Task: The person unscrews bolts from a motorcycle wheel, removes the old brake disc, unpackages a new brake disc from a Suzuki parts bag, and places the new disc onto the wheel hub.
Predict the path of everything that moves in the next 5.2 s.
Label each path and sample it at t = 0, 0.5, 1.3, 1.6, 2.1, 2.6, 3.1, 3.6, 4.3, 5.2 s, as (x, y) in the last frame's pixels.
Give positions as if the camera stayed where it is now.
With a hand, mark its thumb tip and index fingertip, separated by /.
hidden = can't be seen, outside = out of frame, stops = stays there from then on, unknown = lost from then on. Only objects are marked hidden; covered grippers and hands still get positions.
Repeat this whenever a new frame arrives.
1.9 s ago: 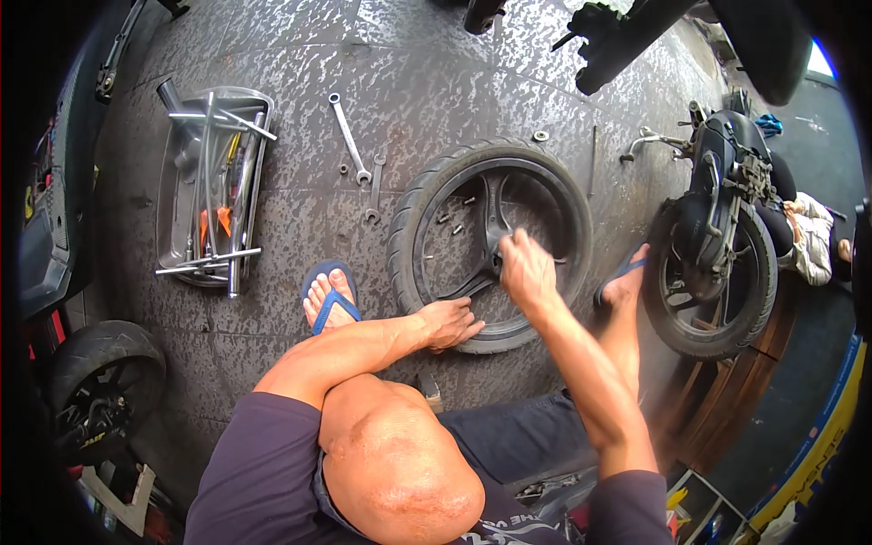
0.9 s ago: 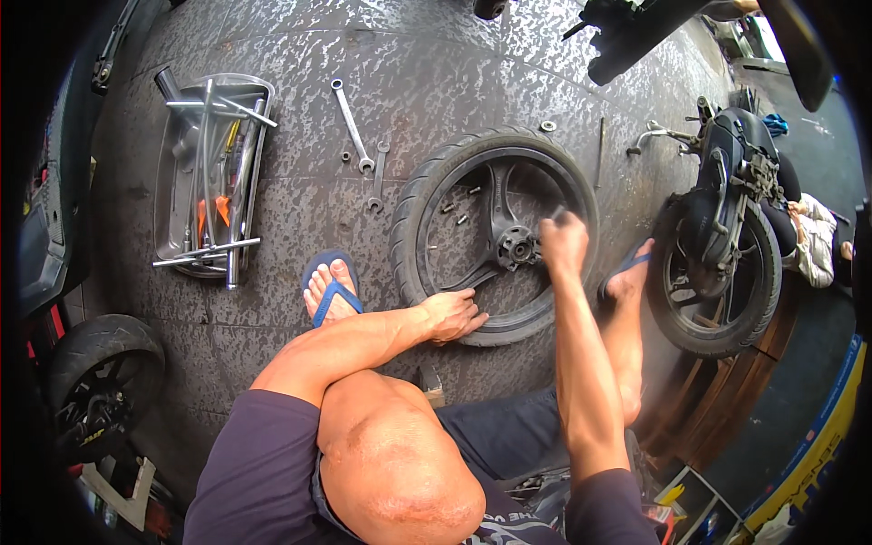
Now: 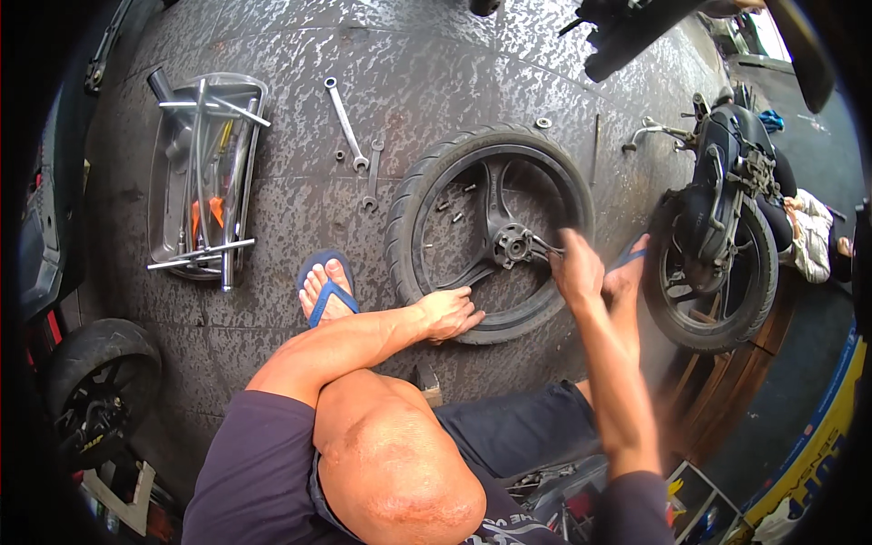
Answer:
L-shaped hex key: (546, 245) (544, 243) (539, 240) (535, 241) (516, 246) (534, 237) (524, 243) (513, 250) hidden hidden
right hand: (555, 249)/(562, 245) (533, 222)/(537, 216) (551, 248)/(554, 244) (547, 231)/(539, 241) (509, 251)/(512, 242) (553, 247)/(549, 238) (538, 221)/(539, 217) (512, 242)/(518, 248) (522, 225)/(521, 215) (534, 231)/(524, 222)

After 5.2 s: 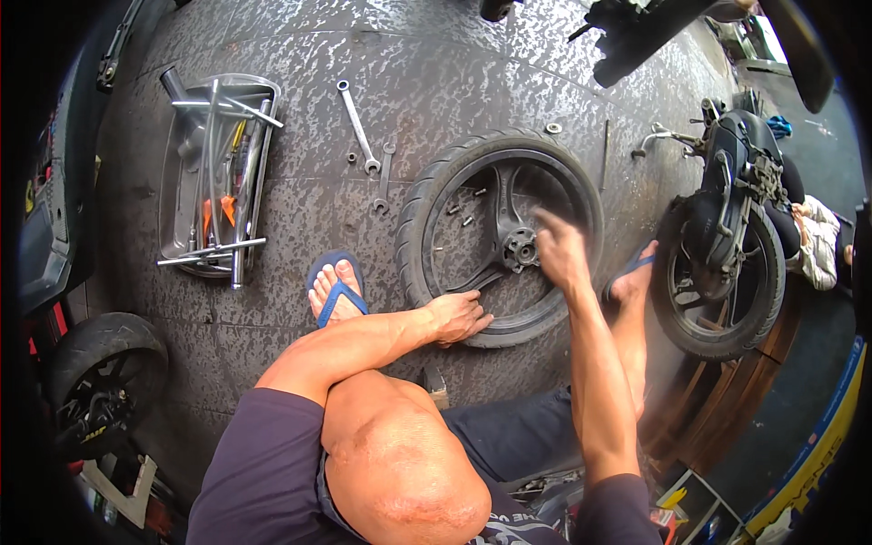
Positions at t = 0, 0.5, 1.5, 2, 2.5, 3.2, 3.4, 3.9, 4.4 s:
L-shaped hex key: hidden (527, 228) (484, 214) (480, 235) (441, 249) (317, 212) (323, 194) stops
steel disc bolt: hidden hidden (500, 233) (486, 236) (453, 251) (500, 230) (470, 217) hidden hidden
handful of steel bolts: (462, 214) (462, 214) (462, 214) (462, 214) (462, 214) (462, 214) (462, 214) (462, 204) (369, 229)
left hand: (463, 331)/(489, 315) (464, 330)/(488, 315) (482, 295)/(495, 268) (475, 243)/(470, 242) (438, 240)/(435, 269) (313, 209)/(323, 233) (334, 197)/(327, 205) (378, 199)/(375, 203) (368, 204)/(378, 213)
right hand: (544, 235)/(534, 225) (559, 226)/(557, 217) (502, 238)/(508, 225) (486, 239)/(490, 238) (464, 245)/(451, 266) (505, 229)/(500, 239) (469, 220)/(475, 214) (457, 208)/(464, 201) (482, 204)/(482, 188)

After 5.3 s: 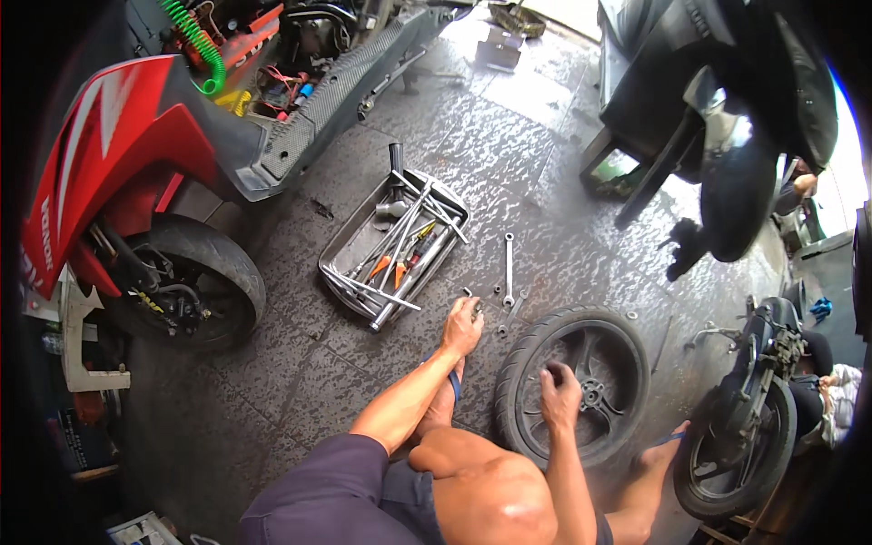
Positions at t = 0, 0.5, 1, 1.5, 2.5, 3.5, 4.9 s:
Suzuki plastic parts bag: (499, 53) (499, 53) (499, 53) (499, 53) (511, 41) (454, 193) (333, 358)
yellow-handled cutter: (424, 233) hidden hidden hidden hidden hidden (451, 217)
left hand: (481, 316)/(478, 298) (380, 321)/(378, 330) (373, 113)/(372, 115) (355, 116)/(356, 112) (352, 130)/(345, 131) (388, 205)/(435, 227) (322, 347)/(311, 338)
right hand: (546, 374)/(552, 368) (731, 411)/(733, 399) (541, 114)/(548, 107) (520, 113)/(525, 119) (539, 43)/(532, 49) (525, 150)/(514, 164) (442, 236)/(433, 228)

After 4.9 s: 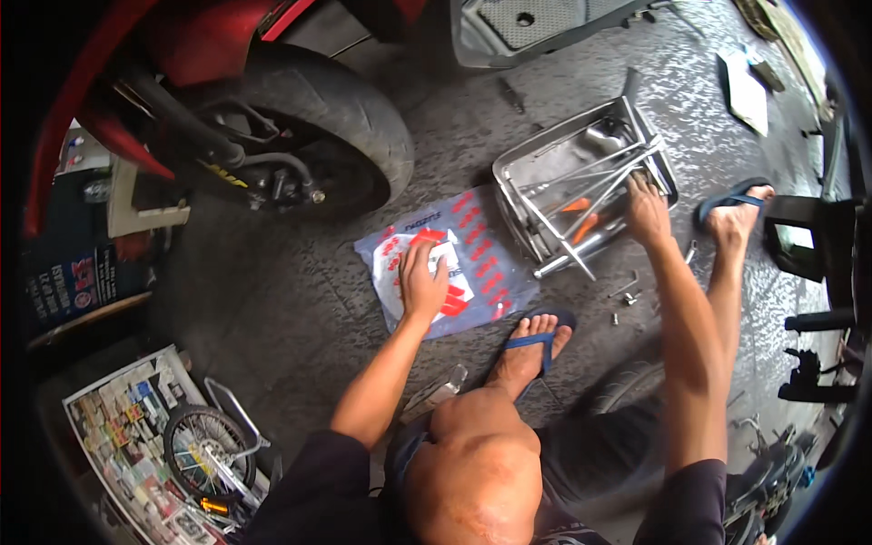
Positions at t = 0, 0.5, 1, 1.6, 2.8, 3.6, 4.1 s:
Suzuki plastic parts bag: (447, 267) (439, 276) (439, 274) (440, 272) (446, 274) (428, 278) (431, 281)
yellow-handled cutter: (643, 177) (664, 246) (486, 263) (486, 242) (504, 332) (648, 196) (648, 196)
left hand: (445, 258)/(434, 242) (471, 205)/(463, 195) (469, 197)/(461, 192) (465, 191)/(462, 187) (473, 191)/(464, 189) (474, 266)/(466, 266) (446, 284)/(441, 286)
right hand: (628, 194)/(620, 178) (665, 260)/(658, 238) (496, 293)/(494, 273) (494, 273)/(493, 253) (512, 342)/(511, 319) (496, 287)/(515, 277) (478, 275)/(483, 285)

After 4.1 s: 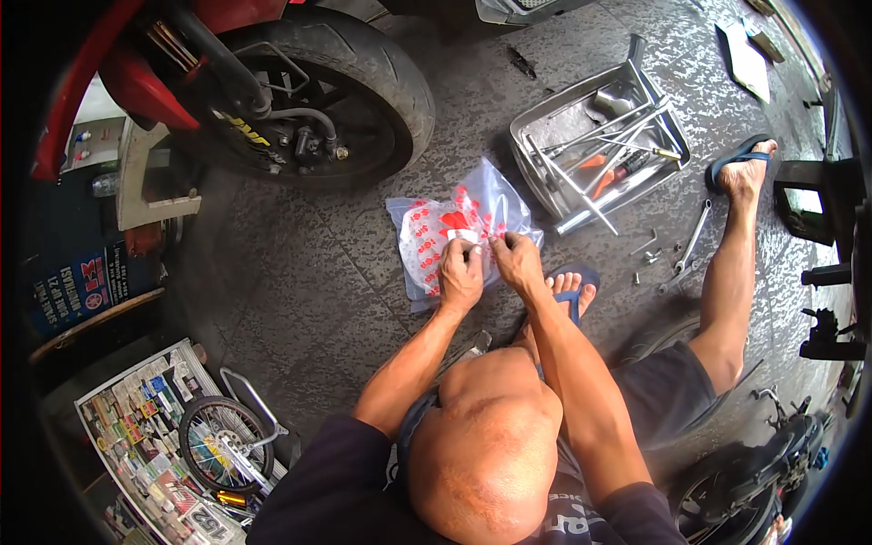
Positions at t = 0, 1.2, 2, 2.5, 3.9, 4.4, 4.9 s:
Suzuki plastic parts bag: (461, 232) (479, 261) (428, 275) (424, 245) stops
perforated steel brake disc: hidden hidden (541, 235) (486, 266) (480, 243) (484, 290) (444, 263)
white wrapping sheet: hidden hidden (543, 228) (491, 257) (483, 238) (490, 283) (454, 267)
left hand: (470, 246)/(465, 248) (413, 205)/(399, 215) (358, 256)/(344, 265) (440, 226)/(461, 230) (492, 298)/(484, 264) (425, 314)/(434, 292) (396, 270)/(406, 256)
right hand: (501, 238)/(506, 249) (477, 256)/(478, 250) (591, 268)/(590, 250) (525, 271)/(522, 255) (488, 256)/(494, 255) (560, 215)/(568, 212) (513, 253)/(514, 235)

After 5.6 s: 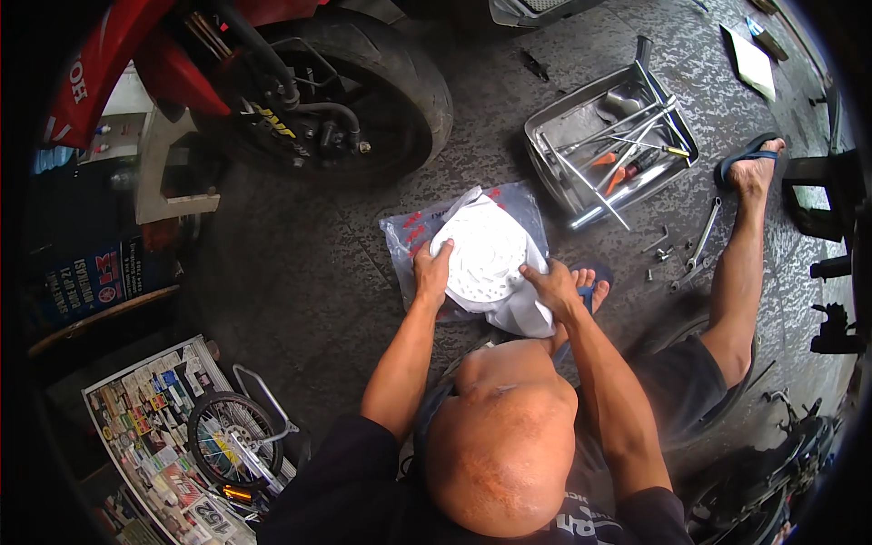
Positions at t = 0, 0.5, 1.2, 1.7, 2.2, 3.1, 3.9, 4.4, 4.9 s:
perforated steel brake disc: (484, 253) (504, 244) (503, 234) (499, 230) (521, 235) (520, 248) (487, 250) (533, 249) (671, 309)
white wrapping sheet: (490, 263) (500, 253) (510, 271) (509, 274) (485, 262) (463, 271) (472, 314) (474, 312) (426, 263)
left hand: (448, 242)/(451, 238) (477, 241)/(473, 238) (454, 240)/(460, 240) (507, 262)/(498, 257) (434, 226)/(432, 230) (426, 240)/(389, 226) (456, 221)/(457, 237) (491, 290)/(478, 276) (411, 258)/(386, 249)
right hand: (530, 268)/(541, 261) (459, 301)/(468, 301) (522, 248)/(530, 250) (517, 250)/(526, 249) (544, 276)/(550, 262) (555, 279)/(551, 277) (483, 301)/(505, 245) (566, 241)/(539, 223) (739, 332)/(707, 295)

